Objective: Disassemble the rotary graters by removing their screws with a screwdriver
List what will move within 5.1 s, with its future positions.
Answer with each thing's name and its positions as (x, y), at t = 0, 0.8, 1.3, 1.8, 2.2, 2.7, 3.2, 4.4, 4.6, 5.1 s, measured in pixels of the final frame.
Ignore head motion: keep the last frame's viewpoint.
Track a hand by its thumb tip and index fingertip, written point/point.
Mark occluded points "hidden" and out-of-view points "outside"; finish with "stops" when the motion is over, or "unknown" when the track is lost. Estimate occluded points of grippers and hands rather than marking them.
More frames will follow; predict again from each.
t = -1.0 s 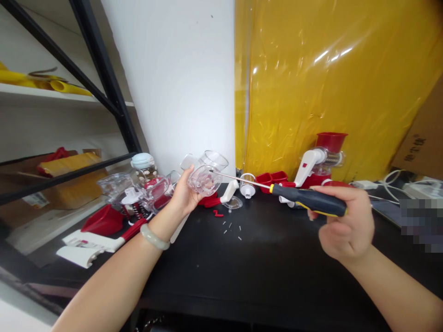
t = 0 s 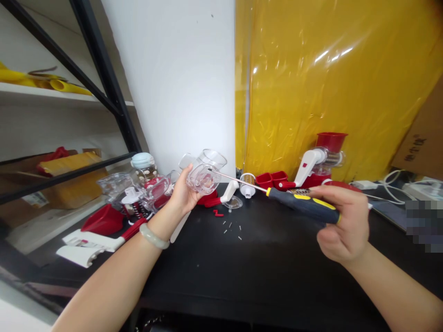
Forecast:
right hand: (314, 227)/(309, 196) (295, 210)/(302, 195) (302, 204)/(303, 190) (304, 222)/(305, 190) (295, 208)/(301, 200) (299, 214)/(309, 182) (297, 214)/(295, 222) (301, 215)/(299, 193) (299, 208)/(295, 217) (299, 210)/(296, 200)

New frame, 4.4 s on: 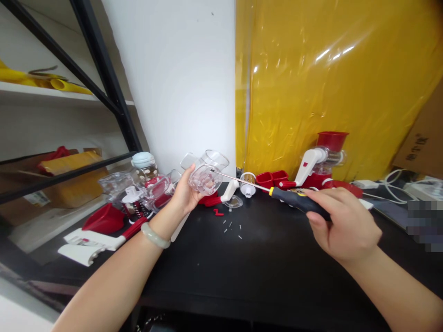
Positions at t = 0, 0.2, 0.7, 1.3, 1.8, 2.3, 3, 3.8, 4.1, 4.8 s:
clear plastic grater housing: (206, 172) (204, 171) (206, 172) (206, 171) (205, 170) (202, 167) (193, 162) (210, 173) (216, 175) (203, 168)
black and yellow screwdriver: (280, 195) (279, 196) (280, 193) (282, 193) (281, 188) (286, 183) (279, 187) (285, 190) (286, 193) (290, 184)
left hand: (195, 167)/(206, 168) (193, 167)/(204, 167) (195, 168)/(205, 169) (195, 167)/(205, 169) (194, 165)/(204, 167) (197, 165)/(200, 167) (197, 167)/(185, 164) (216, 189)/(198, 166) (221, 189)/(207, 172) (185, 164)/(203, 166)
right hand: (302, 214)/(300, 192) (300, 207)/(296, 216) (300, 209)/(297, 200) (301, 205)/(299, 188) (307, 200)/(307, 184) (313, 193)/(305, 186) (294, 197)/(292, 185) (302, 196)/(300, 190) (300, 199)/(299, 195) (307, 193)/(305, 187)

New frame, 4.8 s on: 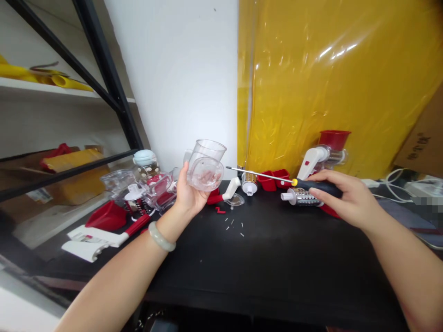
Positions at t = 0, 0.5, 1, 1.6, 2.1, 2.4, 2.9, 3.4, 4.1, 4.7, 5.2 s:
black and yellow screwdriver: (292, 182) (288, 185) (283, 185) (281, 189) (281, 187) (277, 190) (274, 190) (277, 190) (272, 193) (277, 195) (271, 194)
left hand: (187, 162)/(205, 164) (189, 162)/(205, 163) (192, 164)/(204, 165) (201, 166)/(206, 169) (204, 166)/(207, 169) (203, 166)/(203, 165) (200, 165)/(202, 165) (197, 163)/(206, 166) (197, 163)/(200, 165) (201, 165)/(206, 167) (196, 162)/(202, 166)
right hand: (309, 190)/(307, 185) (304, 196)/(301, 186) (300, 199)/(294, 185) (293, 192)/(295, 194) (293, 196)/(295, 189) (288, 201)/(290, 195) (287, 196)/(286, 193) (293, 200)/(288, 195) (287, 203)/(287, 202) (292, 206)/(293, 201) (286, 205)/(282, 197)

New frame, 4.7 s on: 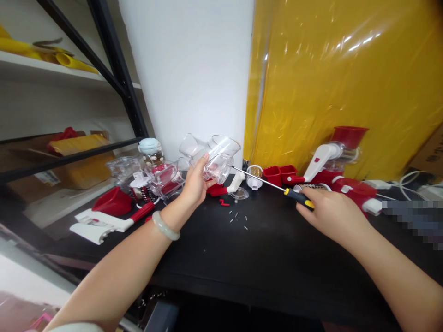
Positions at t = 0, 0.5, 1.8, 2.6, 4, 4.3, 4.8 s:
right hand: (299, 202)/(300, 197) (294, 201)/(290, 193) (298, 198)/(290, 191) (295, 198)/(291, 188) (301, 194)/(299, 182) (302, 197)/(303, 191) (300, 194)/(298, 185)

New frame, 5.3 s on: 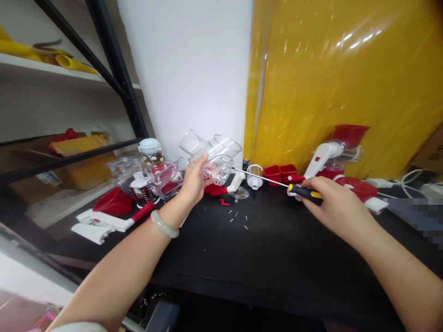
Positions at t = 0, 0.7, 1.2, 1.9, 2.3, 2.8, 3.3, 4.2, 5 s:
clear plastic grater housing: (213, 156) (210, 153) (219, 160) (217, 162) (219, 165) (219, 164) (219, 164) (224, 164) (224, 164)
black and yellow screwdriver: (285, 185) (286, 203) (263, 236) (255, 235) stops
left hand: (207, 154)/(209, 158) (206, 152)/(205, 154) (226, 170)/(211, 162) (222, 164)/(212, 164) (223, 161)/(222, 164) (224, 161)/(223, 164) (223, 160)/(224, 164) (225, 164)/(225, 167) (221, 161)/(223, 165)
right hand: (301, 195)/(300, 188) (297, 207)/(299, 206) (282, 241)/(281, 233) (271, 234)/(273, 229) (240, 200)/(247, 169) (229, 192)/(240, 162) (230, 193)/(239, 164) (249, 182)/(252, 188) (249, 182)/(247, 179)

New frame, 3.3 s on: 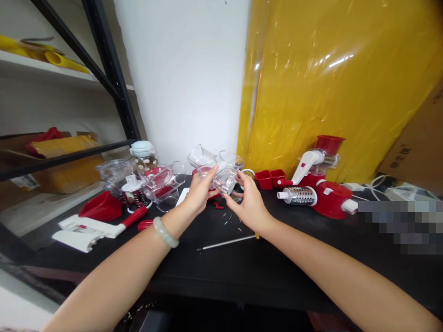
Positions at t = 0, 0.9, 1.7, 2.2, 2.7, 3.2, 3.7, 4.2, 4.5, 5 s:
clear plastic grater housing: (216, 169) (220, 169) (220, 169) (222, 170) (222, 171) (222, 171) (224, 173) (227, 168) (216, 162) (213, 157)
black and yellow screwdriver: (246, 238) (246, 238) (246, 238) (246, 238) (246, 238) (246, 238) (246, 238) (246, 238) (246, 238) (253, 216)
left hand: (220, 165)/(220, 169) (221, 169)/(221, 171) (218, 166)/(219, 170) (220, 168)/(221, 173) (220, 168)/(221, 172) (221, 168)/(222, 172) (220, 167)/(222, 173) (229, 175)/(230, 171) (213, 162)/(221, 165) (201, 156)/(216, 161)
right hand: (226, 197)/(235, 169) (244, 186)/(246, 192) (244, 186)/(241, 183) (242, 190)/(242, 163) (238, 195)/(242, 167) (238, 198)/(244, 172) (238, 198)/(247, 172) (232, 197)/(242, 170) (255, 223)/(255, 202) (272, 221)/(275, 215)

